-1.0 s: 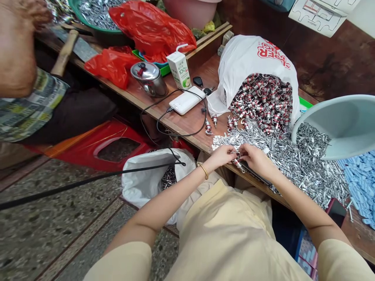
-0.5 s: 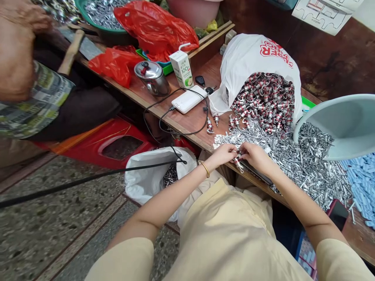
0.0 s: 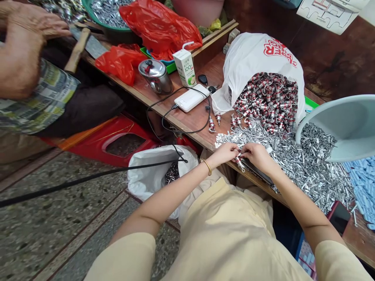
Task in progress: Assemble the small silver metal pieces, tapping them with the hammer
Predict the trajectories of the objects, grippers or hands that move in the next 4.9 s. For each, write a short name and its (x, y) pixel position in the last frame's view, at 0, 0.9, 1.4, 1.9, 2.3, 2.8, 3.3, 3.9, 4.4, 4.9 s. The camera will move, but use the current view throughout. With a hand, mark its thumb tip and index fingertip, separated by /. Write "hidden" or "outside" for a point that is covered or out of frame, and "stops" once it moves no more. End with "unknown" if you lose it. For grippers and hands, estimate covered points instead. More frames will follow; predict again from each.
small hammer with wooden handle: hidden (277, 164) (277, 164) (278, 169) (269, 167) (271, 174) (267, 173) (290, 187) stops
red and silver metal hook piece: (240, 163) (240, 163) (241, 163) (241, 161) (241, 162) (240, 163) (242, 163) (246, 152) (249, 153) (249, 157)
left hand: (237, 154)/(238, 157) (236, 153)/(237, 157) (238, 154)/(237, 157) (239, 154)/(238, 156) (238, 154)/(238, 157) (237, 155)/(237, 159) (236, 156)/(235, 162) (243, 155)/(246, 152) (244, 153)/(248, 153) (247, 156)/(248, 157)
right hand: (243, 154)/(242, 156) (244, 155)/(241, 155) (245, 155)/(243, 153) (282, 178)/(279, 173) (275, 180)/(266, 163) (274, 182)/(262, 165) (273, 180)/(262, 164) (304, 161)/(297, 158) (298, 154)/(295, 154) (277, 155)/(271, 153)

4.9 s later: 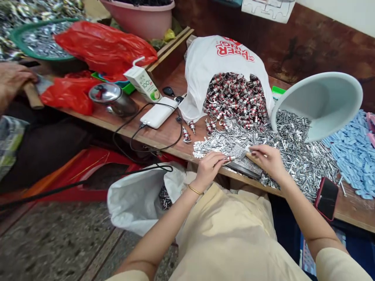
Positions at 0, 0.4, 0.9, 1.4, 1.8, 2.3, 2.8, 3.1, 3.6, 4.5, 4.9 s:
red and silver metal hook piece: (228, 159) (226, 161) (226, 161) (231, 165) (235, 175) (233, 173) (225, 165) (220, 164) (222, 162) (222, 164) (222, 166)
left hand: (225, 159)/(228, 160) (226, 162)/(226, 162) (224, 160)/(227, 160) (225, 165)/(232, 163) (228, 178)/(237, 178) (229, 169)/(230, 170) (224, 160)/(221, 164) (220, 162)/(217, 165) stops
right hand: (256, 150)/(249, 149) (235, 158)/(228, 161) (233, 158)/(227, 161) (233, 167)/(233, 163) (240, 177)/(236, 173) (263, 154)/(258, 155) (277, 142)/(274, 144) (252, 157)/(247, 157) (224, 160)/(221, 162) (223, 159)/(223, 162) (236, 160)/(235, 154)

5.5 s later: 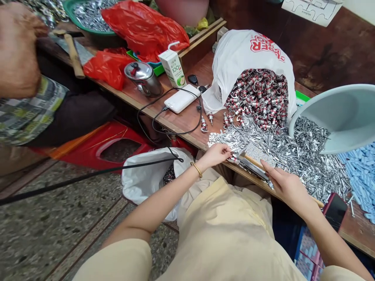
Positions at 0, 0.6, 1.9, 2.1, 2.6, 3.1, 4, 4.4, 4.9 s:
small hammer with wooden handle: (270, 171) (259, 169) (278, 176) (283, 179) (293, 180) stops
red and silver metal hook piece: (203, 124) (203, 124) (203, 124) (203, 124) (213, 130) (219, 134) (250, 164) (249, 165) (252, 165)
left hand: (230, 155)/(230, 157) (228, 155)/(230, 159) (196, 171)/(196, 169) (213, 146)/(216, 139) (212, 134)/(213, 132) (217, 132)/(216, 134) (245, 166)/(241, 168) (244, 164)/(245, 162) (247, 164)/(247, 163)
right hand: (271, 177)/(262, 161) (265, 176)/(254, 162) (277, 178)/(271, 165) (270, 174)/(265, 162) (290, 151)/(287, 152) (290, 153)/(286, 151) (262, 162)/(256, 164) (258, 167)/(254, 168) (261, 168)/(257, 168)

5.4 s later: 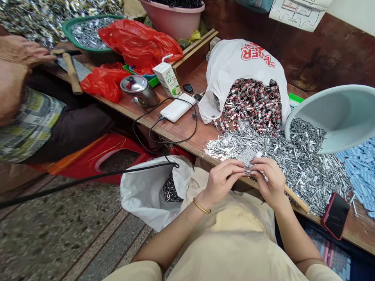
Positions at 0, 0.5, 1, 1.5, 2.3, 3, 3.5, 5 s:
left hand: (244, 174)/(246, 174) (243, 173)/(248, 170) (241, 168)/(244, 168) (240, 168)/(243, 168) (239, 170)/(243, 169) (238, 169)/(242, 168) stops
right hand: (255, 170)/(250, 172) (252, 172)/(248, 173) (247, 172)/(243, 169) (247, 172)/(244, 169) (247, 173)/(244, 169) (246, 172)/(244, 170) (246, 171)/(243, 167) (245, 171)/(242, 167)

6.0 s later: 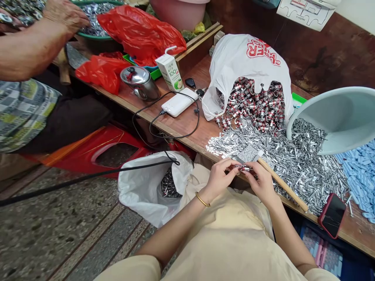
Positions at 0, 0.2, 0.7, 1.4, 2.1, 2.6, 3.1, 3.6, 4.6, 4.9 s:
red and silver metal hook piece: (244, 168) (244, 168) (246, 172) (250, 175) (243, 184) (243, 186) (249, 187) (244, 195) (265, 199) (253, 187)
left hand: (237, 168)/(241, 167) (237, 168)/(241, 167) (241, 169)/(245, 170) (245, 175)/(247, 180) (235, 184)/(232, 191) (234, 185)/(238, 192) (242, 187)/(245, 195) (240, 193)/(237, 206) (264, 198)/(265, 198) (253, 183)/(254, 185)
right hand: (245, 172)/(242, 168) (245, 172)/(242, 168) (253, 174)/(249, 171) (254, 178)/(250, 176) (247, 184)/(241, 185) (247, 191)/(241, 186) (252, 192)/(247, 188) (248, 199)/(241, 194) (265, 200)/(264, 199) (255, 187)/(251, 186)

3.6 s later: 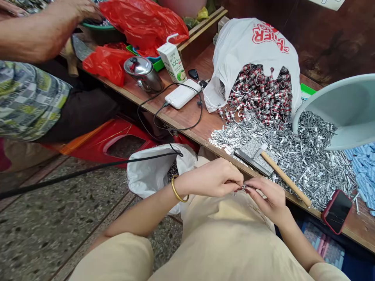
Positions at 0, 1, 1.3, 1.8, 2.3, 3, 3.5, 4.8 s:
red and silver metal hook piece: (244, 187) (265, 192) (254, 180) (241, 161) (233, 156) (230, 154) (234, 154) (234, 156)
left hand: (240, 185)/(237, 197) (265, 190)/(266, 191) (254, 176)/(255, 178) (241, 155)/(236, 158) (235, 152)/(230, 155) (234, 151)/(228, 152) (237, 150)/(232, 151) (234, 150)/(233, 151)
right hand: (248, 192)/(242, 187) (266, 193)/(265, 191) (256, 180)/(252, 179) (286, 141)/(278, 141) (286, 146)/(282, 147) (282, 153)/(282, 159) (261, 140)/(264, 142) (237, 149)/(236, 148)

